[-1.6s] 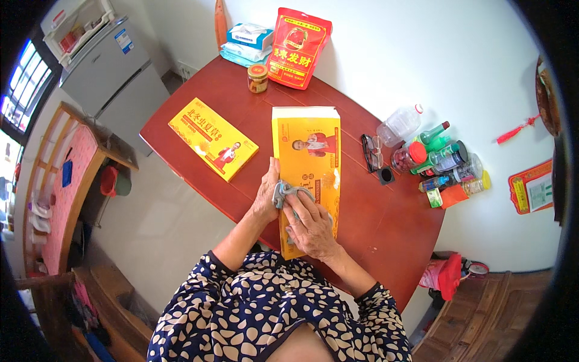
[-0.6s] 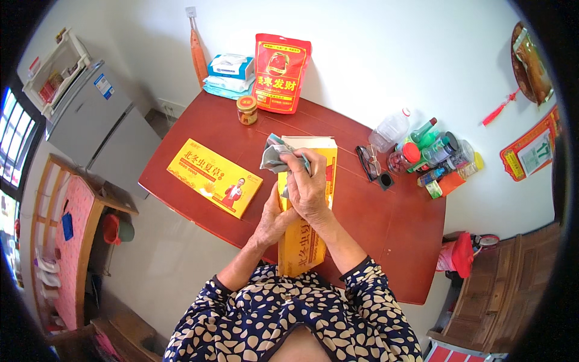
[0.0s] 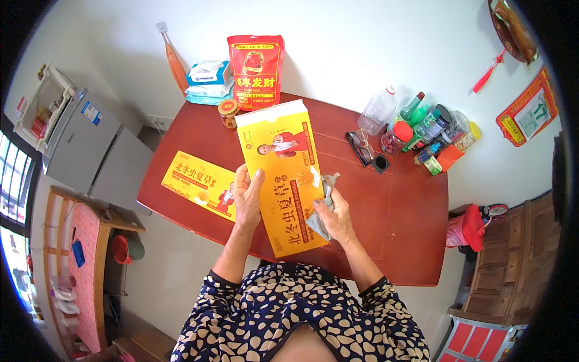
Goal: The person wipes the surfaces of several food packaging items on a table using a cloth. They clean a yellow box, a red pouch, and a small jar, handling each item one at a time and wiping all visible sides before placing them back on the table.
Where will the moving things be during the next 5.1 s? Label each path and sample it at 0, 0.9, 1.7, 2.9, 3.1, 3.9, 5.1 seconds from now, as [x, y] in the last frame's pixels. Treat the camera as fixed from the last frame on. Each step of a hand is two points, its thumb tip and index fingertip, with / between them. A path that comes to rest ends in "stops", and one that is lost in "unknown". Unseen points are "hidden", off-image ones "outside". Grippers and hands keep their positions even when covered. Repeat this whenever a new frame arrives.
yellow box with white open end flap: [284, 179] [264, 204] [257, 200] [262, 219] [236, 187] [267, 175] [258, 163]
gray cleaning cloth: [323, 206] [254, 133] [260, 136] [232, 201] [255, 218] [342, 202] [312, 183]
left hand: [261, 172]/[259, 163] [263, 178]/[291, 178] [255, 177]/[286, 166] [255, 192]/[290, 183] [236, 185]/[256, 178] [251, 174]/[247, 162] [251, 176]/[236, 165]
right hand: [317, 200]/[317, 184] [256, 142]/[254, 114] [257, 165]/[261, 127] [239, 239]/[233, 201] [253, 257]/[255, 221] [336, 198]/[342, 189] [298, 200]/[308, 184]

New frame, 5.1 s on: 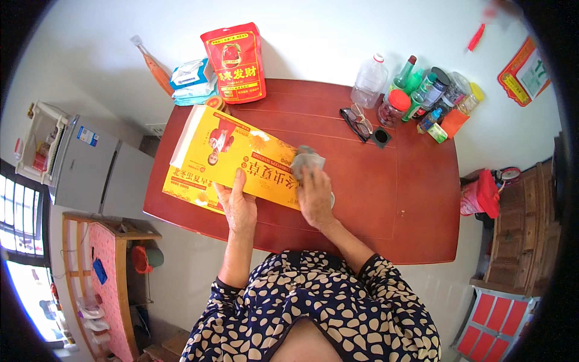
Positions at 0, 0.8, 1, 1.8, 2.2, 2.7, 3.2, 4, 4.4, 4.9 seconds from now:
yellow box with white open end flap: [244, 158] [262, 124] [284, 90] [335, 60] stops
closed yellow box: [204, 190] [204, 190] [204, 190] [204, 190] [204, 190] [204, 190] [204, 190] [260, 199] stops
gray cleaning cloth: [308, 168] [331, 177] [337, 183] [334, 186] [335, 185] [338, 185] [297, 174] [326, 180] [284, 171] [297, 167]
left hand: [240, 172]/[224, 163] [257, 153]/[249, 141] [272, 108]/[262, 93] [318, 61]/[316, 53] [319, 59]/[316, 51] [269, 108]/[260, 100] [202, 208]/[185, 210] [242, 222]/[212, 208] [252, 232]/[217, 199] [252, 232]/[217, 201]
right hand: [297, 187]/[304, 170] [328, 169]/[334, 173] [334, 178]/[341, 181] [332, 188]/[337, 184] [331, 188]/[338, 186] [337, 183]/[342, 181] [293, 168]/[297, 165] [322, 167]/[321, 167] [273, 196]/[280, 176] [293, 183]/[295, 170]

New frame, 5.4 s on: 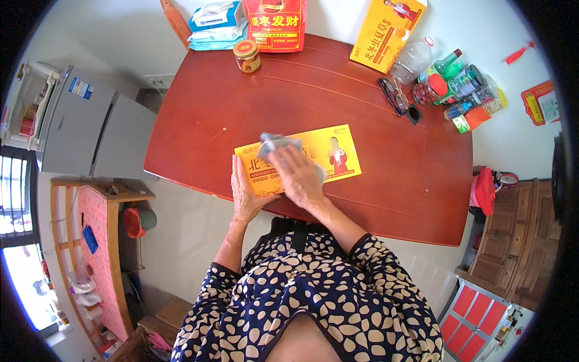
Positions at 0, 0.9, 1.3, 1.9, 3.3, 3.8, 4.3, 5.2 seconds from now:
closed yellow box: [299, 161] [292, 162] [296, 161] [297, 160] [310, 158] [316, 158] [317, 157] [322, 150]
gray cleaning cloth: [281, 150] [247, 146] [263, 160] [325, 159] [363, 149] [285, 181] [273, 154] [365, 113]
left hand: [278, 194]/[237, 158] [282, 194]/[238, 160] [281, 192]/[234, 158] [274, 193]/[232, 155] [273, 179]/[258, 141] [274, 177]/[259, 141] [274, 178]/[251, 141] [288, 168]/[265, 145]
right hand: [285, 170]/[277, 152] [250, 152]/[252, 143] [268, 172]/[261, 162] [320, 175]/[322, 161] [357, 156]/[373, 151] [278, 204]/[287, 187] [276, 173]/[280, 157] [368, 120]/[375, 119]

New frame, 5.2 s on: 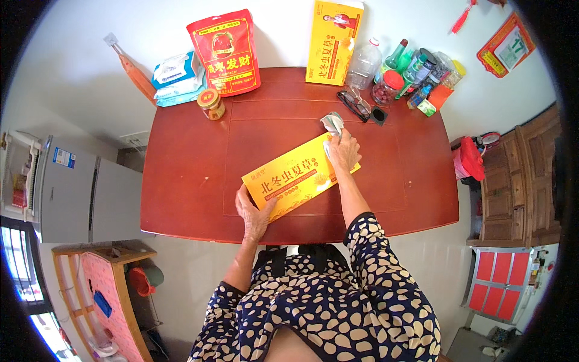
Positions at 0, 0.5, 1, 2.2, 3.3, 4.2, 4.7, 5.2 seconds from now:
closed yellow box: [300, 176] [327, 173] [349, 174] [340, 182] [337, 179] [327, 184] [340, 182] [307, 189]
gray cleaning cloth: [333, 129] [376, 136] [292, 187] [310, 189] [313, 177] [371, 147] [368, 133] [351, 147]
left hand: [274, 200]/[247, 184] [303, 191]/[295, 174] [305, 202]/[299, 181] [306, 213]/[301, 198] [304, 210]/[299, 196] [359, 180]/[349, 166] [351, 176]/[337, 163] [315, 189]/[300, 175]
right hand: [337, 135]/[343, 131] [379, 143]/[384, 134] [306, 195]/[311, 185] [324, 191]/[325, 183] [321, 177]/[327, 173] [384, 146]/[375, 145] [373, 151]/[381, 134] [368, 152]/[358, 140]

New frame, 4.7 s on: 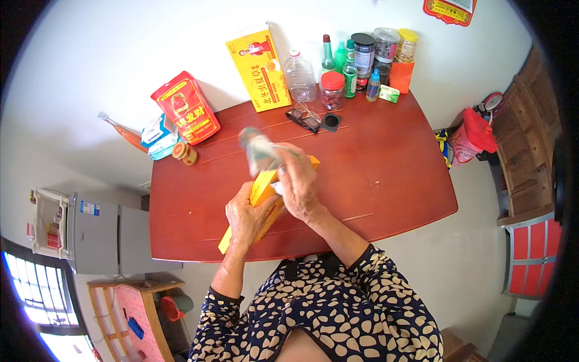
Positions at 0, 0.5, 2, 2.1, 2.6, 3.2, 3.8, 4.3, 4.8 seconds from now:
closed yellow box: [267, 201] [242, 211] [243, 216] [240, 213] [231, 206] [216, 199] [219, 186] [220, 185] [216, 208]
gray cleaning cloth: [262, 154] [261, 170] [214, 149] [214, 166] [263, 230] [255, 210] [265, 193] [273, 203] [248, 233]
left hand: [276, 194]/[263, 184] [248, 211]/[235, 201] [210, 198]/[220, 187] [207, 196]/[216, 187] [199, 193]/[205, 188] [181, 192]/[187, 185] [183, 186]/[189, 182] [199, 181]/[216, 181] [185, 198]/[215, 178]
right hand: [275, 168]/[278, 151] [275, 170]/[271, 160] [221, 148]/[217, 134] [219, 165]/[212, 149] [271, 237]/[259, 216] [248, 207]/[247, 195] [258, 188]/[271, 174] [247, 220]/[252, 209] [235, 253]/[231, 241]

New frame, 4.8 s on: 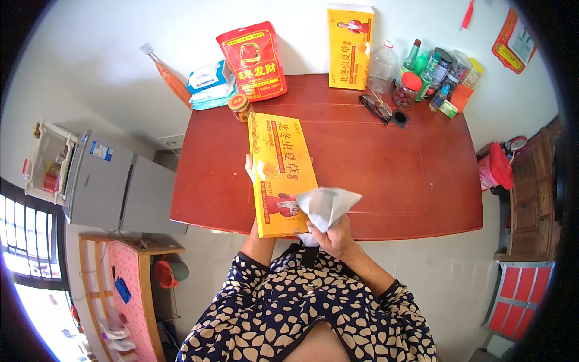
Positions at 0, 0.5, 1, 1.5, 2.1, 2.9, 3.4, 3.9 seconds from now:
closed yellow box: [284, 174] [287, 175] [287, 181] [277, 186] [283, 184] [265, 154] [265, 160] [278, 166]
gray cleaning cloth: [326, 207] [301, 169] [254, 166] [251, 153] [294, 108] [267, 227] [289, 216] [266, 193]
left hand: [248, 154]/[288, 140] [247, 158]/[282, 139] [244, 165]/[287, 147] [238, 171]/[276, 151] [238, 173]/[272, 152] [226, 148]/[266, 126] [223, 153]/[273, 128] [241, 156]/[282, 135]
right hand: [304, 227]/[305, 213] [293, 197]/[295, 176] [266, 190]/[253, 165] [257, 183]/[249, 153] [291, 135]/[300, 106] [284, 242]/[265, 232] [304, 231]/[289, 219] [290, 196]/[278, 185]

